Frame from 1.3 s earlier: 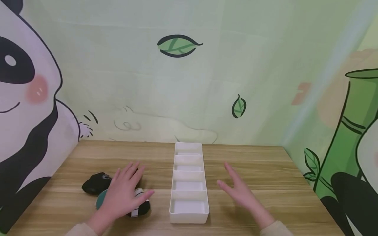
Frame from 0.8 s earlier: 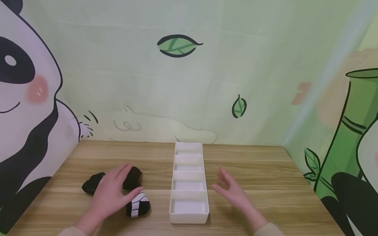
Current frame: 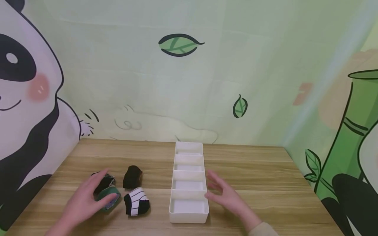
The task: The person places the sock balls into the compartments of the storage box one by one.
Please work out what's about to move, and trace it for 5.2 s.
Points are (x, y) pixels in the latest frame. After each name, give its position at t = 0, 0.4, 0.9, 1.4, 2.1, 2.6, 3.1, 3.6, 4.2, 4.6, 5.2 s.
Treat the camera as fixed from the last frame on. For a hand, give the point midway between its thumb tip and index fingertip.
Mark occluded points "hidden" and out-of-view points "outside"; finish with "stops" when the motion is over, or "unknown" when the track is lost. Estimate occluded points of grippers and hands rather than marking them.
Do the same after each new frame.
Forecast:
black sock ball with gray markings: (104, 182) (104, 182) (104, 182) (104, 182) (104, 182) (98, 182) (99, 181) (100, 175) (112, 168) (123, 164) (139, 163)
left hand: (117, 177) (109, 172) (106, 169) (106, 170) (105, 174) (105, 175) (105, 175) (105, 170) (116, 162) (126, 160) (141, 158)

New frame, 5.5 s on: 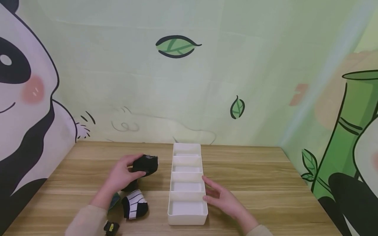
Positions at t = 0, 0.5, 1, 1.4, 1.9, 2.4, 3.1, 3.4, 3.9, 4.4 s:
black sock ball with gray markings: (145, 165) (156, 165) (165, 162) (172, 160) (177, 152) (181, 147) (183, 145) (182, 146) (184, 147) (185, 151)
left hand: (146, 160) (156, 159) (163, 157) (170, 155) (174, 148) (179, 143) (180, 142) (180, 143) stops

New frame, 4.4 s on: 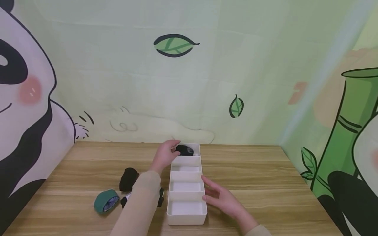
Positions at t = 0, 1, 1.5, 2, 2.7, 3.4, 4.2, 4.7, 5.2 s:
left hand: (179, 145) (181, 145) (182, 146) (175, 146) (160, 147) (143, 159) (125, 167) (117, 172) (117, 178)

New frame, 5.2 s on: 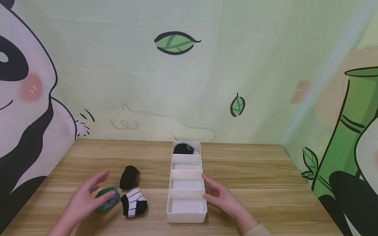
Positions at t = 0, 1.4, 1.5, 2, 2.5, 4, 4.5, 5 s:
teal sock ball: (108, 199) (108, 199) (108, 199) (108, 199) (108, 197) (106, 195) (110, 190) (119, 188)
left hand: (117, 176) (116, 185) (116, 185) (115, 188) (115, 188) (114, 186) (118, 181) (126, 178)

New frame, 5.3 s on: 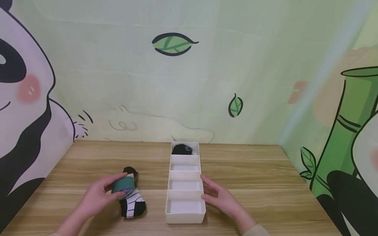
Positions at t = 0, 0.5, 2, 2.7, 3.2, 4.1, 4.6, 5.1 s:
teal sock ball: (123, 187) (137, 185) (168, 166) (179, 159) (182, 158) (184, 166) stops
left hand: (130, 177) (143, 177) (170, 159) (181, 154) (185, 153) (185, 156) (180, 155) (169, 156)

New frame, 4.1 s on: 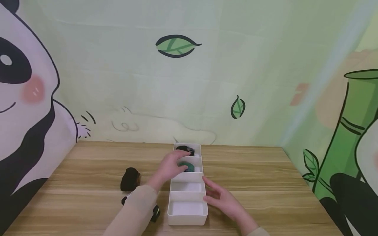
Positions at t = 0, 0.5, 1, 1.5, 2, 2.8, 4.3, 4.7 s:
left hand: (187, 157) (182, 156) (171, 157) (158, 157) (147, 159) (138, 162) (137, 170) (138, 171)

